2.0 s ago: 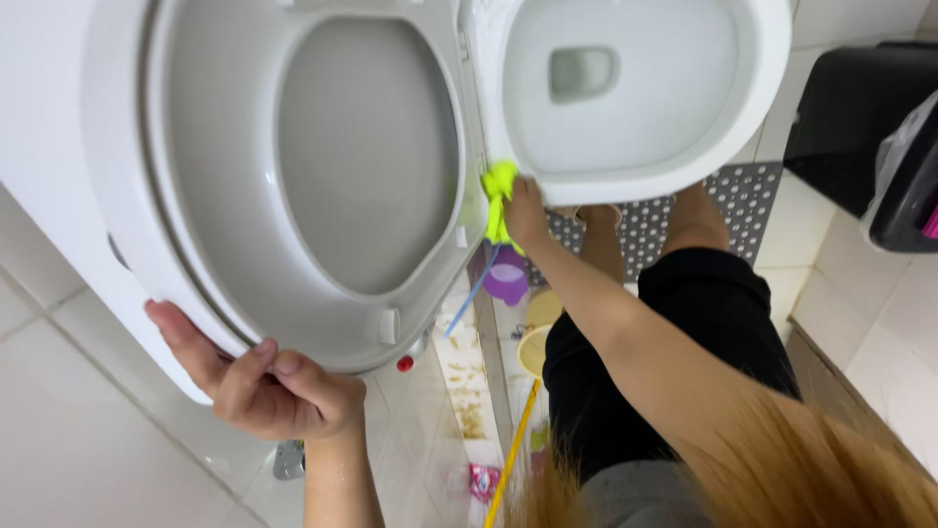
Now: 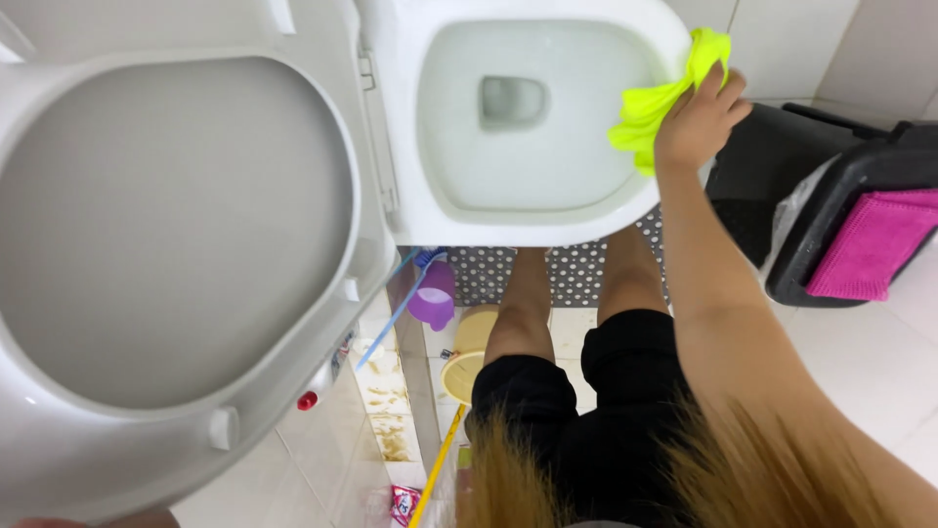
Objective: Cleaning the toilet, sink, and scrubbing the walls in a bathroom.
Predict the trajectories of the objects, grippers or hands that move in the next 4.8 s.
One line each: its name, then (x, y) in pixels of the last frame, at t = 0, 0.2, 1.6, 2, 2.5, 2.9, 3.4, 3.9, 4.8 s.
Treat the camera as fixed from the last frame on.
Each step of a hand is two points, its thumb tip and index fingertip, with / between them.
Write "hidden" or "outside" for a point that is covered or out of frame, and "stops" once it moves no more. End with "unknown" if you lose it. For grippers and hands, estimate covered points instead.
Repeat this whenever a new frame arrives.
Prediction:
neon yellow cloth: (663, 103) (623, 186) (808, 291) (862, 324) (900, 306) (858, 277) outside outside outside
white toilet lid with seat: hidden (180, 229) (541, 178) (538, 172) (507, 181) stops
right hand: (688, 96)/(712, 65) (656, 188)/(682, 178) (827, 282)/(804, 270) (888, 315)/(862, 301) (917, 294)/(880, 278) (870, 265)/(822, 245) outside outside outside

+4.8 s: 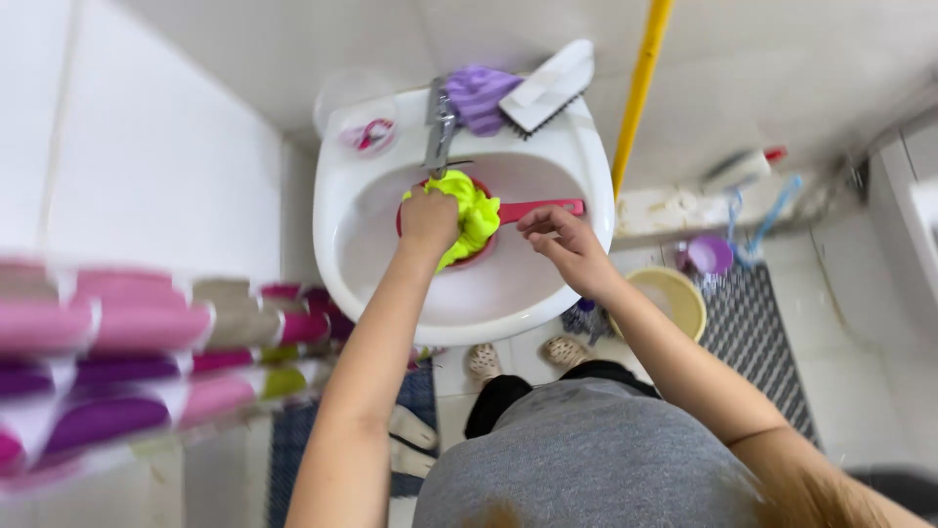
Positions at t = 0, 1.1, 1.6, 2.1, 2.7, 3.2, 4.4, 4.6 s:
neon yellow cloth: (466, 214) (413, 182) (430, 187) (425, 160) (417, 174) (406, 186) (409, 186) (416, 201)
left hand: (450, 220)/(445, 211) (410, 192)/(402, 150) (428, 193)/(429, 152) (402, 158)/(399, 140) (384, 157)/(370, 122) (381, 165)/(382, 145) (416, 149)/(439, 152) (421, 155)/(440, 163)
right hand: (535, 239)/(526, 225) (425, 186)/(434, 172) (442, 166)/(441, 153) (493, 123)/(496, 130) (466, 164)/(444, 162) (452, 166)/(429, 171) (393, 179)/(405, 164) (390, 193)/(398, 179)

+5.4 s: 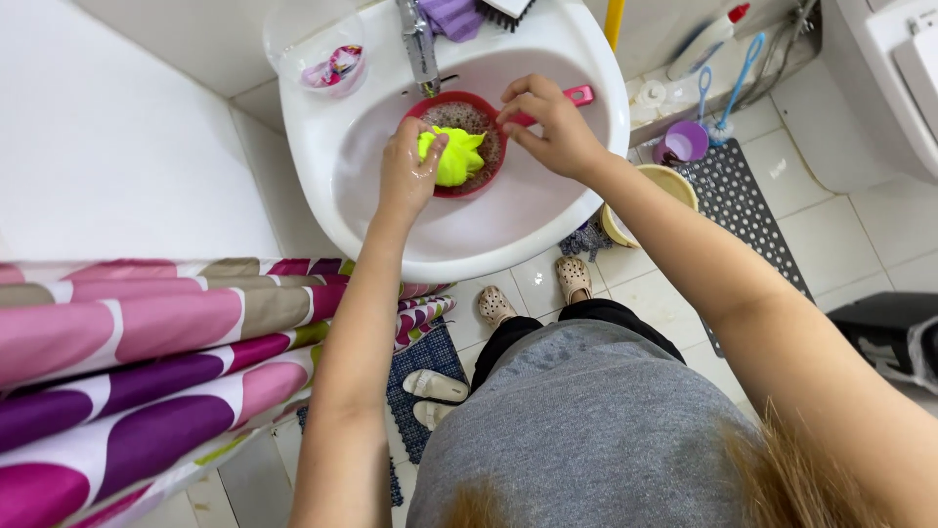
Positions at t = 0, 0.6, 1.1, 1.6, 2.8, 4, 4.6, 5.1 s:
neon yellow cloth: (451, 154) (375, 183) (398, 50) hidden hidden hidden hidden hidden
left hand: (443, 133)/(425, 134) (329, 119)/(327, 138) (303, 12)/(319, 44) unknown
right hand: (508, 136)/(505, 125) (659, 133)/(654, 128) (662, 164)/(662, 149) (771, 233)/(774, 223) unknown

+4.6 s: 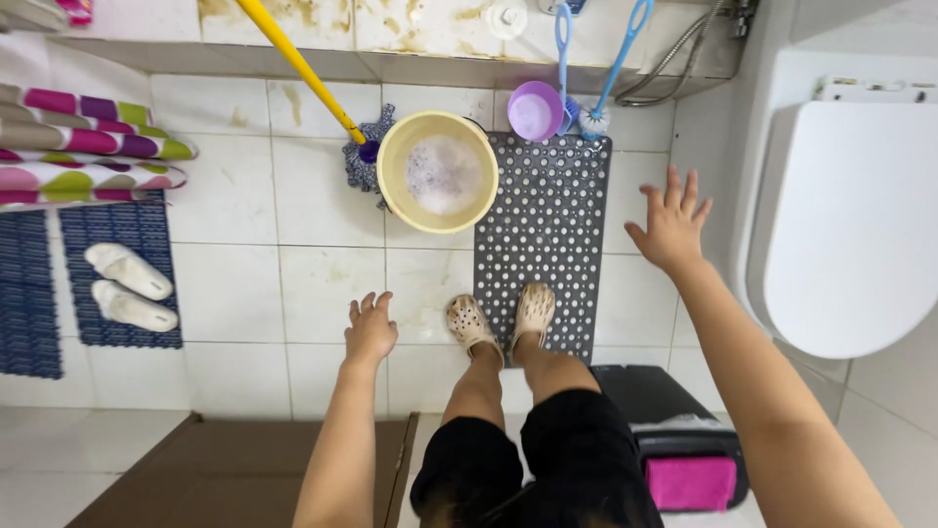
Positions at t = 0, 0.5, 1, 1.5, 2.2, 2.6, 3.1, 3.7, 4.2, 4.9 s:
light blue flat-headed scrub brush: (563, 66) (563, 66) (572, 134) (582, 203) (519, 191) (514, 182) stops
blue toilet brush with round white bristles: (617, 66) (617, 66) (617, 66) (617, 66) (627, 86) (672, 119) (716, 101) (684, 114) stops
purple plastic cup: (535, 111) (535, 111) (535, 111) (535, 111) (535, 111) (535, 111) (535, 111) (535, 111) (574, 133) (666, 186)
left hand: (392, 326)/(390, 295) (406, 219)/(368, 209) (393, 192)/(380, 176) (493, 197)/(496, 173) (531, 193)/(526, 193) (530, 186)/(519, 178) stops
right hand: (629, 228)/(649, 193) (564, 74)/(554, 57) unknown

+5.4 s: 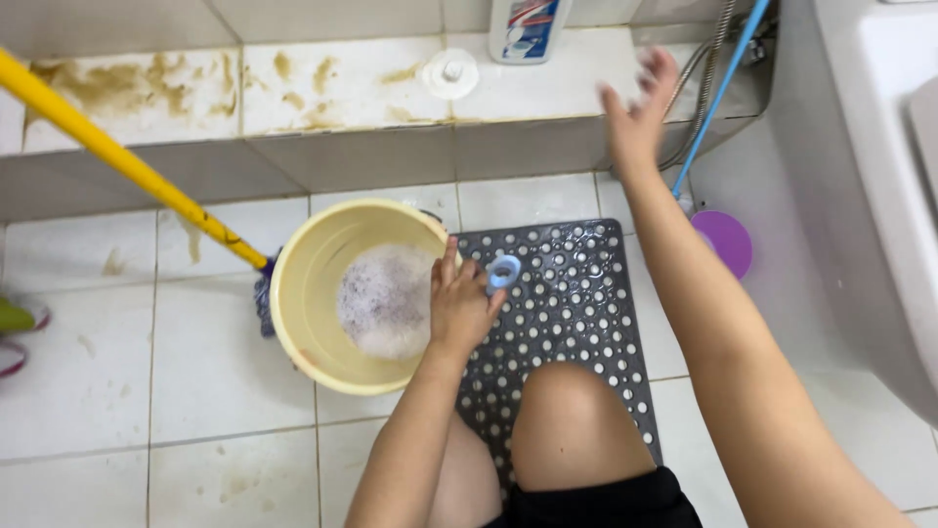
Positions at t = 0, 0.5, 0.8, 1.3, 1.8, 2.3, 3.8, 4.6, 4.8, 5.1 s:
yellow plastic bucket: (366, 296) (366, 296) (366, 296) (366, 296) (366, 296) (366, 296) (338, 378) (212, 497) stops
light blue flat-headed scrub brush: (501, 274) (492, 282) (489, 284) (493, 284) (496, 286) (504, 277) (424, 388) (383, 306) (550, 253) (536, 220)
white cleaner bottle with red cap: (526, 29) outside (625, 4) (688, 11) (687, 10) (687, 10) hidden hidden hidden hidden
left hand: (502, 293)/(488, 282) (494, 294)/(484, 280) (495, 299)/(485, 284) (498, 294)/(484, 283) (500, 295)/(484, 283) (501, 293)/(485, 283) (309, 464)/(300, 447) outside (283, 506)/(240, 494) (286, 496)/(286, 484)
right hand: (603, 97)/(658, 57) outside outside outside (614, 63)/(644, 30) (602, 64)/(605, 48) (539, 406)/(515, 365) (512, 349)/(503, 324) (625, 316)/(621, 291) (598, 252)/(598, 243)

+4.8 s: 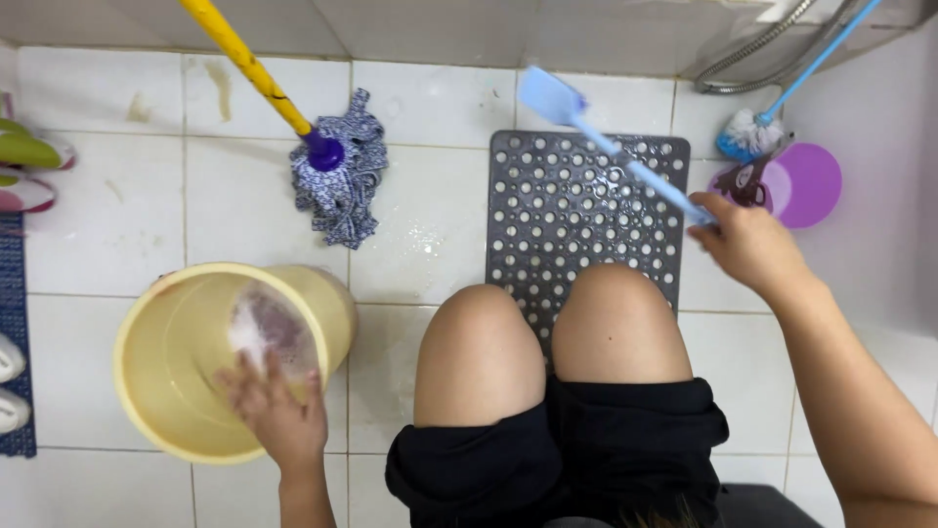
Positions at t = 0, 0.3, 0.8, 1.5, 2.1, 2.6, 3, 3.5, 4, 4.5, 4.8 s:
yellow plastic bucket: (232, 359) (229, 359) (223, 354) (215, 367) (224, 372) (213, 375) (207, 355) (198, 369) (207, 373) (206, 374) (207, 364)
light blue flat-headed scrub brush: (619, 151) (602, 112) (536, 92) (464, 94) (432, 98) (532, 151) (538, 126) (509, 133) (487, 160) (718, 115) (739, 32)
left hand: (304, 375)/(261, 358) (307, 366)/(307, 355) (305, 369)/(309, 359) (324, 370)/(315, 367) (329, 369)/(319, 370) (324, 369)/(316, 375) (321, 358)/(315, 362) (316, 368)/(309, 374) (317, 369)/(310, 372) (315, 371)/(310, 375) (310, 368)/(306, 367)
right hand: (692, 235)/(692, 206) (668, 160)/(668, 150) (609, 141)/(614, 137) (542, 129)/(562, 138) (510, 125)/(535, 132) (604, 195)/(605, 208) (590, 200)/(600, 202) (566, 210)/(566, 183) (563, 220)/(567, 195) (713, 243)/(733, 222) (749, 134)/(772, 88)

